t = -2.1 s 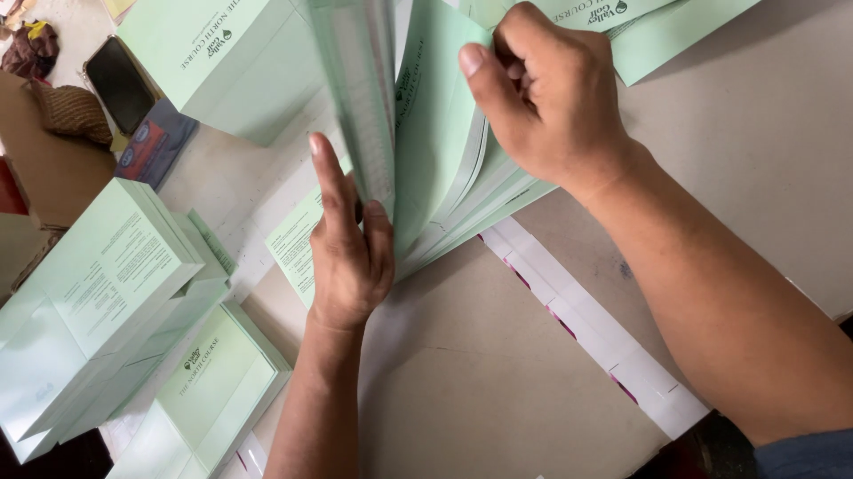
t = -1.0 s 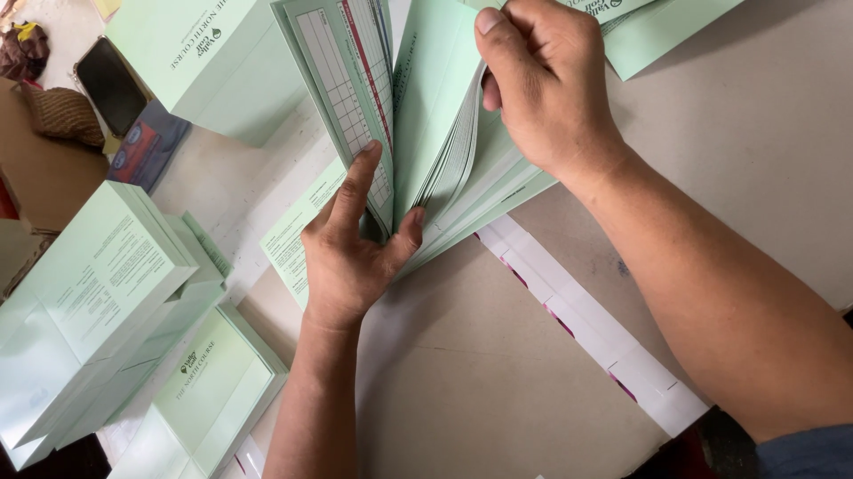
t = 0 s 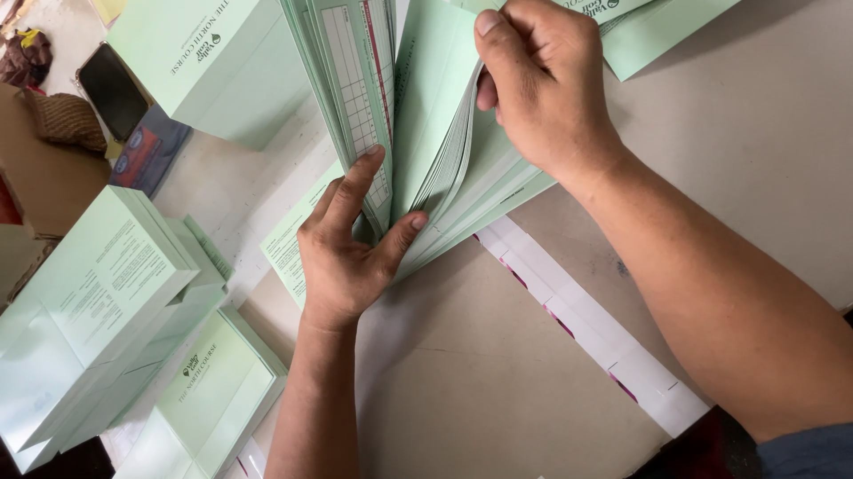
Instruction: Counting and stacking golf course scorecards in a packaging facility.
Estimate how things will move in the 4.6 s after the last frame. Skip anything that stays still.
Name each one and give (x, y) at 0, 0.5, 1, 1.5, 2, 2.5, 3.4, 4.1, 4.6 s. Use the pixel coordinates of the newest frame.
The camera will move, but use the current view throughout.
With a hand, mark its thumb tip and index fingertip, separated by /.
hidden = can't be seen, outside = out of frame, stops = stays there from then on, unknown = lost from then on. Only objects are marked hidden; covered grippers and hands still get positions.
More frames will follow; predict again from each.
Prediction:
thick bundle of green scorecards: (403, 160) (396, 160) (394, 160) (398, 160) (393, 172) (400, 171) (431, 167) (386, 188) (397, 169)
left hand: (427, 217)/(373, 149) (388, 210)/(376, 153) (414, 214)/(369, 150) (430, 227)/(380, 156) (372, 212)/(360, 147) (432, 226)/(382, 159) (437, 217)/(401, 164) (448, 219)/(403, 161) (445, 213)/(401, 156)
right hand: (478, 16)/(482, 72) (464, 28)/(482, 78) (463, 26)/(476, 74) (455, 25)/(472, 74) (450, 42)/(475, 86) (465, 27)/(474, 73) (512, 33)/(509, 59) unknown

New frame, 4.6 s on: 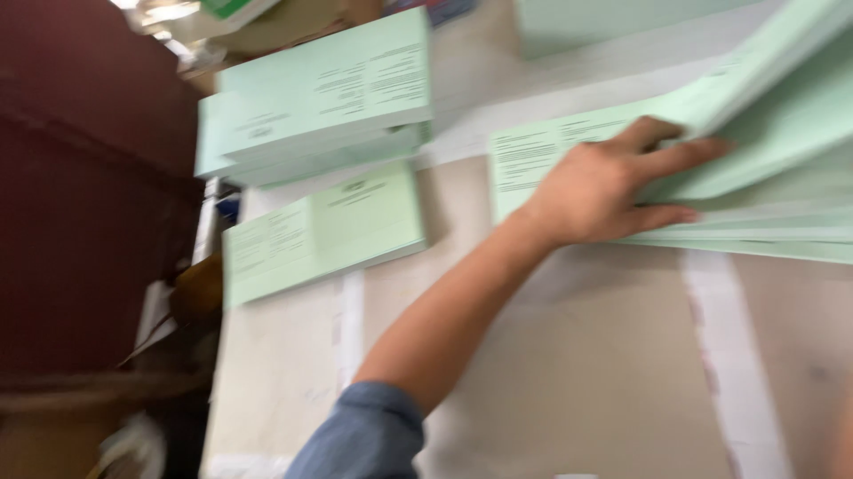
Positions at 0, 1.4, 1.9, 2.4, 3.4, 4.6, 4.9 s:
thick bundle of green scorecards: (680, 146) (632, 148) (631, 134) (615, 157) stops
creased green scorecard: hidden (632, 138) (629, 121) (750, 228) (556, 317) (613, 246) (606, 244)
left hand: (686, 217)/(712, 140) (644, 211)/(641, 163) (616, 175)/(616, 157) (619, 316)/(637, 351) (544, 306)/(539, 272) (500, 266)/(499, 235) (492, 242)/(496, 242)

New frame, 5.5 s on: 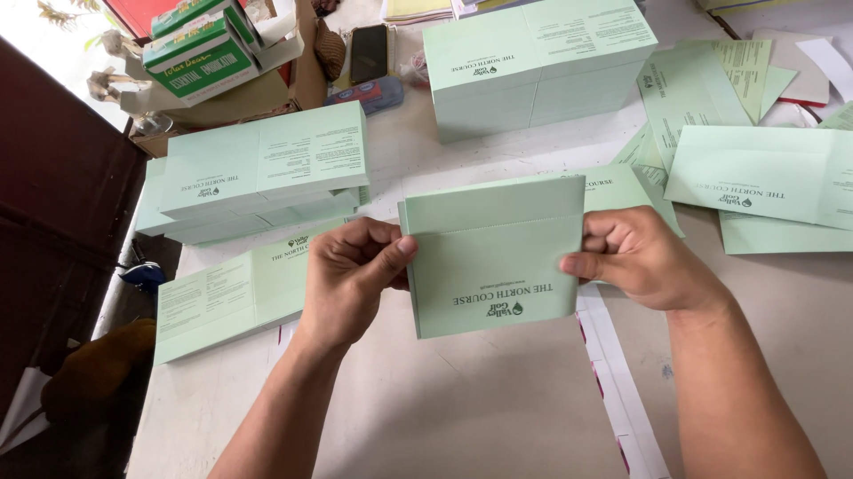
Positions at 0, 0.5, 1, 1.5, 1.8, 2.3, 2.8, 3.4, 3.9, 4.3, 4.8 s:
thick bundle of green scorecards: (606, 190) (606, 190) (606, 190) (606, 190) (606, 190) (606, 190) (606, 190) (606, 190) (540, 226) (533, 242) (543, 239)
creased green scorecard: (493, 257) (473, 240) (624, 173) (534, 197) (531, 211) (538, 216) (684, 117) (748, 137) (719, 147) stops
left hand: (410, 239)/(417, 247) (378, 227)/(390, 232) (556, 264)/(568, 246) (399, 234)/(411, 224) (489, 249)/(494, 222) (542, 282)/(560, 216) (533, 271)/(533, 221) (538, 268)/(542, 242) (453, 298)/(394, 238) (419, 295)/(389, 236) (430, 271)/(408, 216)
right hand: (567, 259)/(553, 251) (555, 262)/(546, 261) (653, 246)/(601, 151) (656, 213)/(623, 207) (636, 235)/(621, 217) (638, 232)/(670, 231) (831, 189)/(842, 193) (724, 205)/(732, 203) (636, 245)/(661, 255) (649, 242)/(668, 255) (645, 244)/(670, 264)

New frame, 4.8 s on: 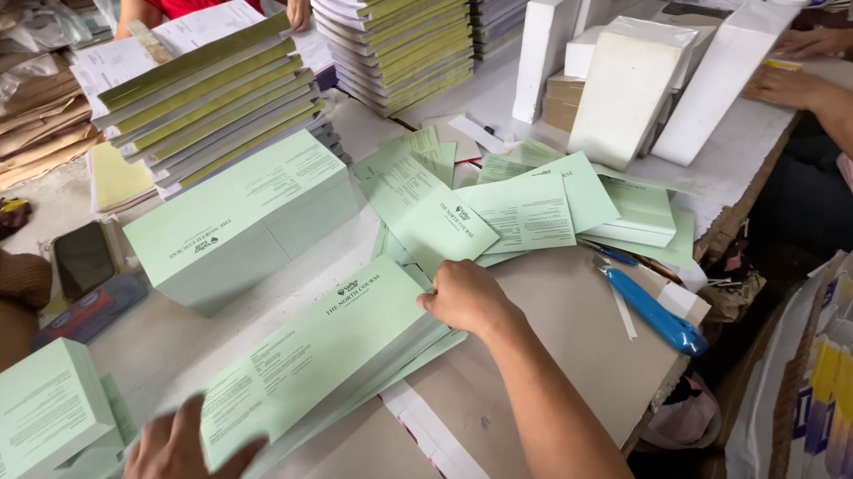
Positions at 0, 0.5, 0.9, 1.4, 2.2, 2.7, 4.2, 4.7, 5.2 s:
thick bundle of green scorecards: (320, 357) (290, 359) (263, 347) (360, 316) (363, 312) (373, 314) stops
left hand: (259, 431)/(208, 389) (340, 366)/(342, 342) (337, 345)/(334, 320) (371, 365)/(346, 319) (335, 349)/(325, 303) (370, 363)/(340, 304) (368, 360)/(348, 302) (358, 353)/(342, 302) (372, 364)/(348, 305)
right hand: (421, 302)/(446, 308) (378, 289)/(403, 301) (391, 261)/(407, 282) (411, 251)/(425, 281) (407, 260)/(429, 284) (417, 257)/(429, 287) (416, 255)/(428, 281) stops

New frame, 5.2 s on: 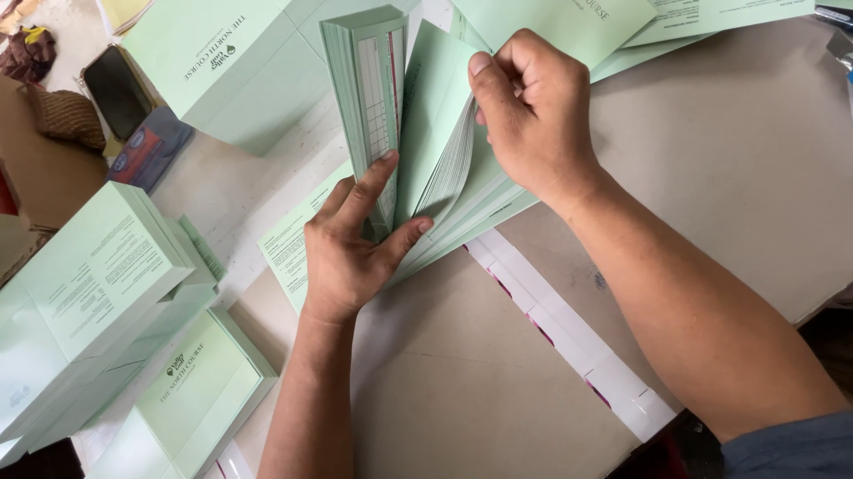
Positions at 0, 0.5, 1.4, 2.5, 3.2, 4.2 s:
left hand: (432, 226)/(387, 152) (375, 204)/(367, 144) (377, 202)/(372, 143) (374, 200)/(370, 138) (404, 205)/(367, 137) (400, 207)/(375, 144)
right hand: (473, 59)/(496, 97) (470, 61)/(497, 93) (468, 58)/(489, 90) (463, 56)/(484, 85) (457, 62)/(481, 93) (448, 67)/(469, 90)

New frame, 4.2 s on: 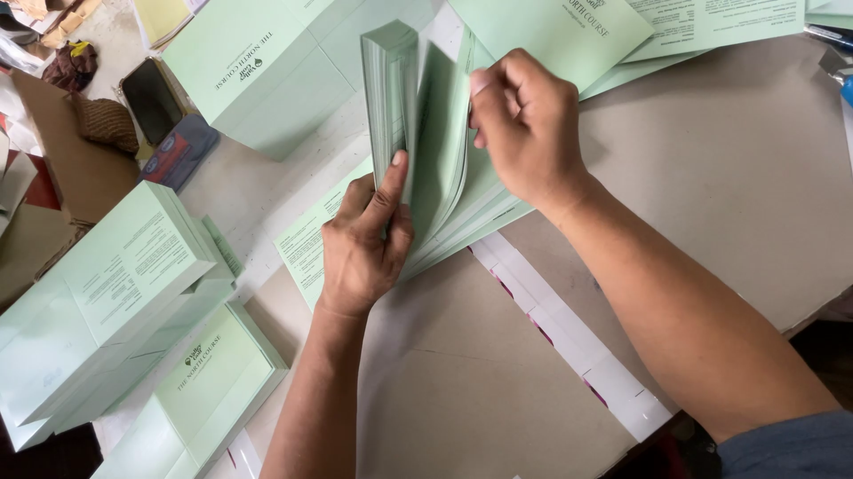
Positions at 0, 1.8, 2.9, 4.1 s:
thick bundle of green scorecards: (407, 180) (556, 254) (476, 432) (476, 432)
short stack of green scorecards: (191, 399) (174, 428) outside (387, 453)
left hand: (411, 213)/(392, 152) (194, 429)/(142, 398) outside (235, 393)/(237, 389)
right hand: (465, 85)/(483, 107) (655, 213)/(635, 174) (504, 347)/(488, 300) (464, 354)/(477, 296)

